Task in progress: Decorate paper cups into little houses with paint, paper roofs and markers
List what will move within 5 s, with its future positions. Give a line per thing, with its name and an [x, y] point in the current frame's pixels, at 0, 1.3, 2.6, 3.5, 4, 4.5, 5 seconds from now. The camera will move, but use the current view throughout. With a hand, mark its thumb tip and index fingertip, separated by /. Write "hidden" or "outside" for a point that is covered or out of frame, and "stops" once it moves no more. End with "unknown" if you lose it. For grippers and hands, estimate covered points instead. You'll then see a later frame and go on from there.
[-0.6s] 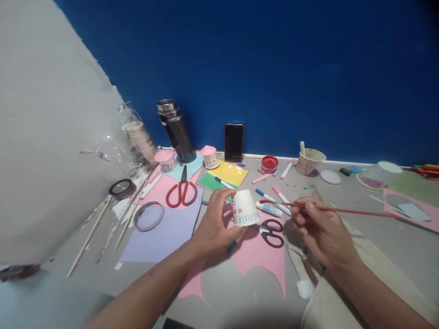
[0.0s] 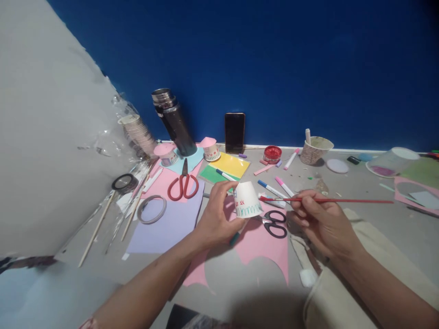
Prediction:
white paper cup with green grass and red flowers: [247, 199] [249, 209] stops
long red paintbrush: [328, 200] [336, 205] [338, 203] [341, 204] stops
left hand: [244, 216]/[240, 187] [248, 226]/[247, 194] stops
right hand: [300, 197]/[300, 202] [293, 203]/[294, 208] [295, 202]/[295, 207] [292, 203]/[293, 208] [296, 203]/[296, 208] [290, 204]/[291, 210] [295, 202]/[295, 207]

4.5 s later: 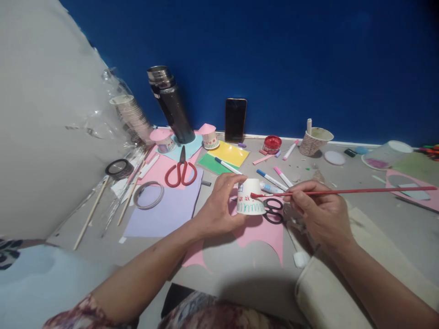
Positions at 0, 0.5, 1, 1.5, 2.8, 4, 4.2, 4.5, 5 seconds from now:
long red paintbrush: [342, 191] [342, 190] [344, 191] [345, 191] [358, 190] [344, 199] [343, 199] [343, 198] [346, 197]
right hand: [290, 190]/[290, 196] [295, 189]/[295, 194] [295, 190]/[295, 195] [297, 189]/[295, 194] [311, 183]/[307, 180] [303, 196]/[301, 197] [303, 195]/[301, 197] [300, 197]/[299, 199] [306, 195]/[303, 197]

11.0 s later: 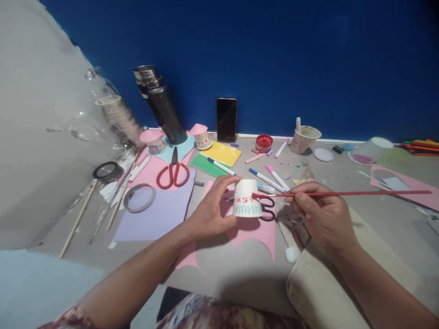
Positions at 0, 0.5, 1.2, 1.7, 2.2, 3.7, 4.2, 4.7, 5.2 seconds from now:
white paper cup with green grass and red flowers: [247, 198] [247, 196] [248, 196] [241, 191] [243, 189] [250, 195] stops
long red paintbrush: [342, 193] [347, 192] [349, 189] [323, 188] [321, 193] [352, 195] [350, 195] [348, 194] [345, 193]
left hand: [238, 217]/[244, 181] [237, 215]/[242, 179] [237, 215]/[240, 181] [244, 213]/[234, 179] [238, 211]/[232, 177] [237, 214]/[241, 179] stops
right hand: [294, 192]/[293, 194] [304, 188]/[303, 190] [312, 185]/[312, 193] [303, 188]/[304, 184] [298, 193]/[301, 193] [298, 194]/[295, 194] stops

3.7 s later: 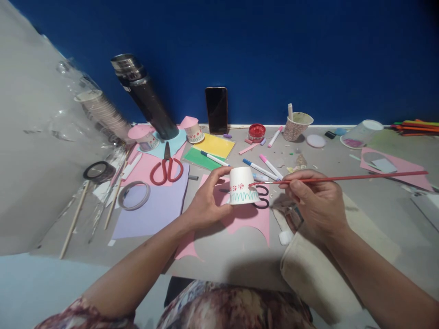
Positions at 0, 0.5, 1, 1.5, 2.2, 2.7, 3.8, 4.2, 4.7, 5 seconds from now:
long red paintbrush: [338, 178] [336, 178] [334, 178] [332, 177] [331, 176] [332, 176] [331, 175] [329, 176] stops

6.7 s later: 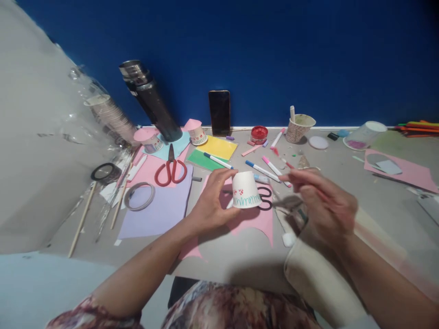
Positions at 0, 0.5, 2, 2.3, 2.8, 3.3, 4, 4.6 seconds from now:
white paper cup with green grass and red flowers: [246, 190] [237, 183] [241, 189] stops
long red paintbrush: [326, 199] [333, 181] [326, 199] [325, 199] [326, 198] [328, 199] [332, 195] [334, 195]
left hand: [242, 208]/[241, 174] [239, 201]/[232, 170] [240, 208]/[238, 172] stops
right hand: [296, 189]/[287, 173] [307, 176]/[302, 181] [291, 195]/[290, 198] [289, 195]/[288, 199] [291, 194]/[290, 196] [289, 193]/[289, 196] [293, 192]/[292, 195] [294, 191]/[293, 192]

